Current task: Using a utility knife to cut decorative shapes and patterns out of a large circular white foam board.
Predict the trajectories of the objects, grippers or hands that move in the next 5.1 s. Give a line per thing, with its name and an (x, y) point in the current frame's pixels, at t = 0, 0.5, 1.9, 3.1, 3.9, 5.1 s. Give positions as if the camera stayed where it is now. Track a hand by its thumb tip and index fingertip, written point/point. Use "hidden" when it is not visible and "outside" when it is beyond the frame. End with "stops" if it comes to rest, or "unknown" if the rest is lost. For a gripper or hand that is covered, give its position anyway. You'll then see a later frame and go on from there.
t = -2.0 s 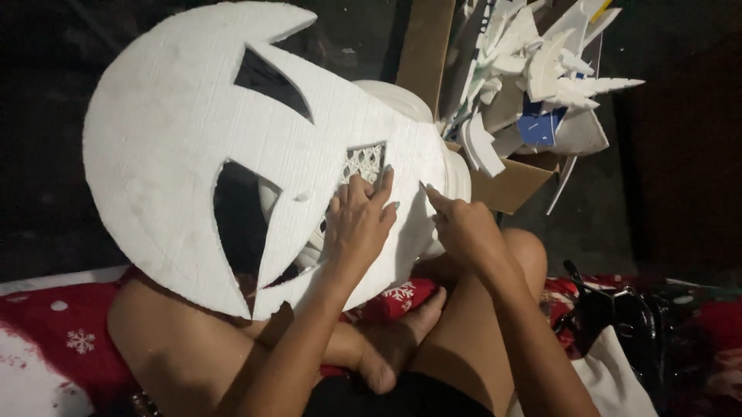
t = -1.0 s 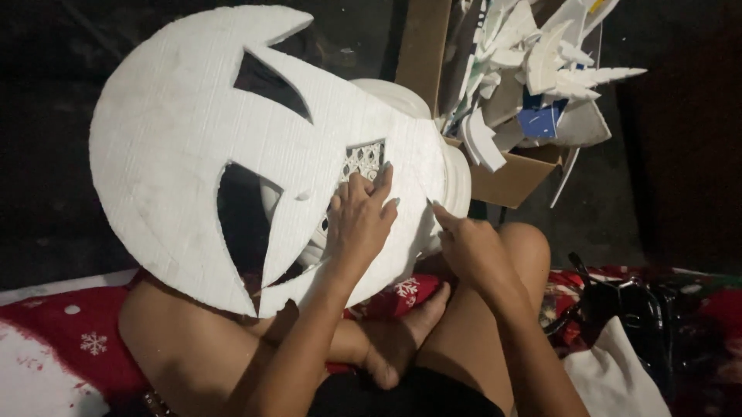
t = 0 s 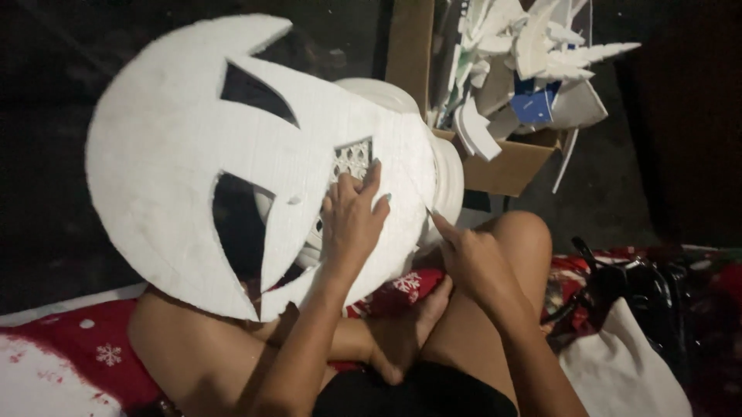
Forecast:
large white foam board with face cutouts: (259, 166) (259, 164) (290, 221) (292, 212) (285, 213) (284, 211)
green utility knife: (436, 219) (439, 228) (455, 133) (461, 146) (451, 157) (453, 166)
black smartphone: hidden hidden outside (91, 404) (102, 403) (103, 404)
left hand: (387, 202)/(378, 169) (385, 201)/(378, 165) (216, 295)/(193, 275) (117, 414)/(141, 378) outside outside
right hand: (449, 246)/(438, 226) (451, 258)/(438, 234) (450, 147)/(458, 106) (455, 166)/(467, 128) (446, 173)/(457, 136) (451, 177)/(462, 142)

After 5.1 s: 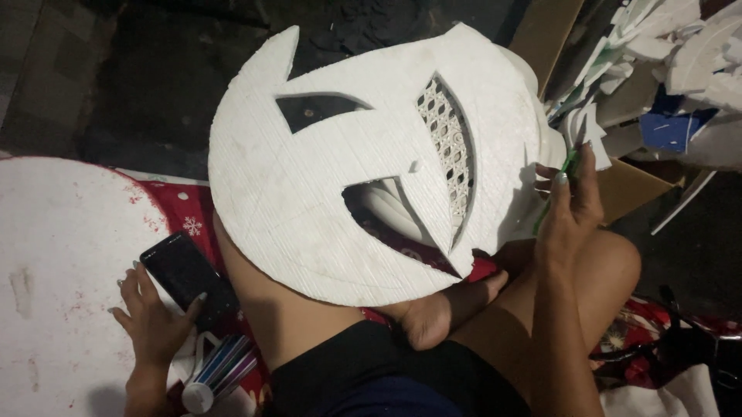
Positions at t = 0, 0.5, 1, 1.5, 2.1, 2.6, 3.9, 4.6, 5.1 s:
large white foam board with face cutouts: (374, 166) (373, 165) (378, 166) (375, 163) (368, 173) (376, 167) (367, 205) stops
green utility knife: (566, 168) (563, 168) (570, 169) (547, 167) (535, 147) (578, 181) (575, 171) (536, 135) (530, 137)
black smartphone: (188, 278) (187, 277) (195, 265) stops
left hand: (203, 300)/(139, 268) (215, 294)/(144, 263) (162, 273)/(136, 247) (439, 155)/(445, 132) (427, 80)/(415, 49) (468, 103)/(470, 67) (443, 102)/(443, 67) (485, 86)/(493, 73) (486, 88)/(491, 74)
right hand: (558, 180)/(587, 144) (551, 183)/(580, 148) (559, 183)/(590, 148) (533, 186)/(551, 150) (529, 163)/(544, 125) (570, 194)/(596, 162) (568, 194)/(585, 160) (529, 153)/(530, 119) (525, 153)/(523, 122)

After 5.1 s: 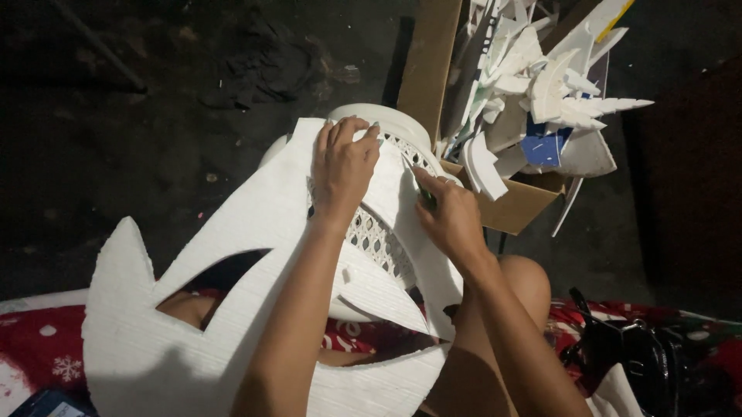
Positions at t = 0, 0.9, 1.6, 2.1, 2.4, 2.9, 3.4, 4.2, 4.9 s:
large white foam board with face cutouts: (275, 287) (272, 289) (274, 289) (272, 286) (268, 281) (265, 282) (268, 281) (264, 279) (239, 253)
green utility knife: (423, 190) (421, 183) (428, 199) (434, 216) (425, 208) (422, 202) (428, 214) (428, 225) (398, 182)
left hand: (374, 144)/(376, 130) (374, 144)/(375, 130) (376, 145)/(378, 133) (375, 146)/(378, 133) (405, 165)/(402, 147) (396, 156)/(395, 144) (397, 154)/(395, 144) (391, 153)/(389, 142) (367, 119)/(371, 109)
right hand: (421, 206)/(414, 176) (424, 200)/(412, 176) (430, 215)/(421, 190) (438, 236)/(431, 213) (431, 231)/(423, 206) (426, 220)/(417, 195) (433, 238)/(428, 216) (432, 246)/(425, 226) (402, 196)/(390, 184)

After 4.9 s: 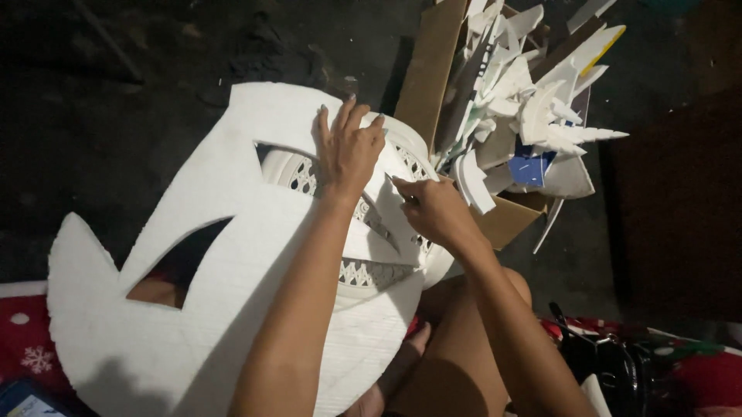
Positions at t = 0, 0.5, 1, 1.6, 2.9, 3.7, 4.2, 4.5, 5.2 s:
large white foam board with face cutouts: (241, 255) (244, 256) (243, 255) (239, 253) (239, 252) (243, 251) (263, 260) (241, 246) (227, 182)
green utility knife: (405, 193) (410, 202) (416, 214) (417, 220) (427, 245) (430, 257) (442, 188) (425, 194) (443, 210)
left hand: (376, 132)/(381, 123) (377, 132)/(381, 124) (379, 134)/(382, 125) (401, 152)/(400, 137) (401, 149)/(401, 133) (401, 151)/(403, 136) (314, 151)/(312, 129) (374, 172)/(334, 135) (389, 200)/(366, 174)
right hand: (408, 207)/(397, 195) (417, 220)/(405, 202) (420, 229)/(409, 206) (422, 239)/(413, 215) (428, 260)/(421, 239) (433, 286)/(426, 256) (444, 206)/(444, 175) (419, 212)/(425, 188) (448, 205)/(445, 195)

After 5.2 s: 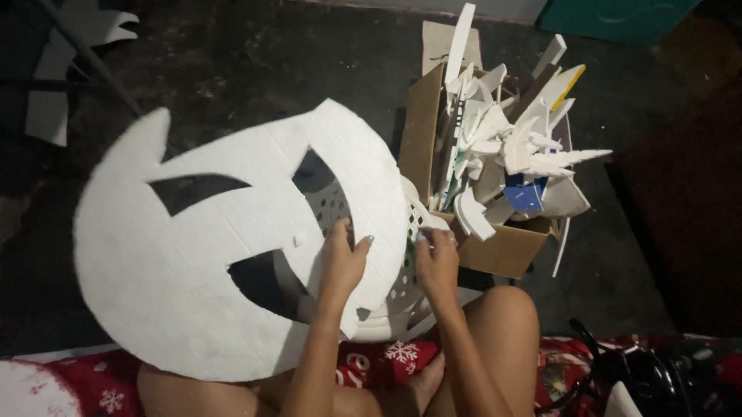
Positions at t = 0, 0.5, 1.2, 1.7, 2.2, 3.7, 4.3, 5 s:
large white foam board with face cutouts: (243, 243) (261, 232) (300, 238) (322, 232) (308, 239) (311, 246) (306, 233) (293, 224)
green utility knife: (415, 241) (394, 244) stops
narrow curved foam strip: hidden hidden (424, 280) (425, 321) (423, 321) hidden hidden hidden
left hand: (369, 239)/(351, 223) (391, 245)/(382, 237) (388, 246)/(391, 238) (395, 255)/(397, 250) (382, 255)/(386, 246) (390, 156)/(391, 169) (406, 170)/(399, 170) (399, 283)/(402, 292)
right hand: (422, 237)/(421, 230) (412, 237)/(419, 224) (433, 245)/(431, 240) (419, 239)/(428, 244) (415, 241)/(423, 249) (426, 257)/(441, 262) (436, 242)/(448, 247) (433, 216)/(440, 223)

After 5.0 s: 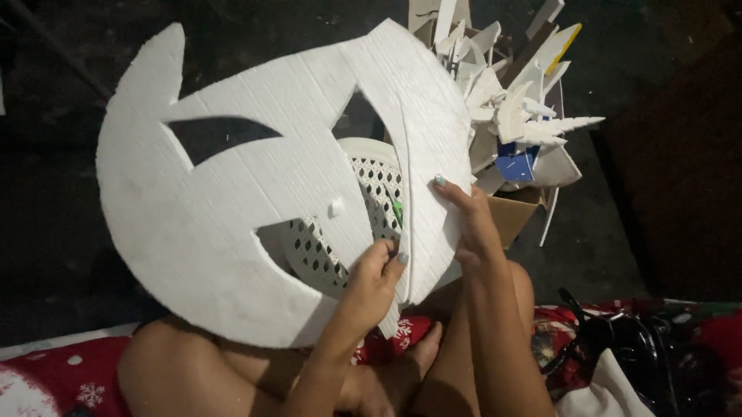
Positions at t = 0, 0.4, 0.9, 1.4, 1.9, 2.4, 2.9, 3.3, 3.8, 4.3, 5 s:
large white foam board with face cutouts: (288, 191) (269, 214) (329, 151) (315, 142) (321, 170) (303, 169) (205, 207) (275, 221) (292, 213) stops
green utility knife: (397, 211) (397, 211) (397, 211) (397, 211) (397, 211) (397, 211) (397, 211) (397, 211) (397, 211) (397, 211) (419, 239)
narrow curved foam strip: hidden (452, 274) (518, 186) (455, 258) (431, 282) (436, 282) (498, 266) (490, 230) (445, 180) (440, 232) (374, 191)
triangular foam offcut: hidden hidden hidden hidden hidden hidden (428, 272) (426, 237) (405, 223) (362, 214) (359, 237)
left hand: (404, 253)/(407, 263) (401, 266)/(399, 238) (457, 156)/(426, 130) (428, 210)/(425, 170) (422, 164)/(413, 179) (415, 150)/(406, 162) (367, 157)/(349, 156) (375, 156)/(358, 166) (411, 218)/(386, 192) (351, 207)/(322, 196) (357, 227)/(314, 199)
right hand: (438, 181)/(443, 189) (432, 197)/(432, 189) (536, 128)/(511, 151) (459, 174)/(468, 178) (427, 203)/(441, 199) (426, 219)/(447, 211) (474, 244)/(485, 230) (462, 209)/(471, 198) (424, 180)/(424, 171) (423, 195)/(417, 181) (417, 267)/(423, 234)

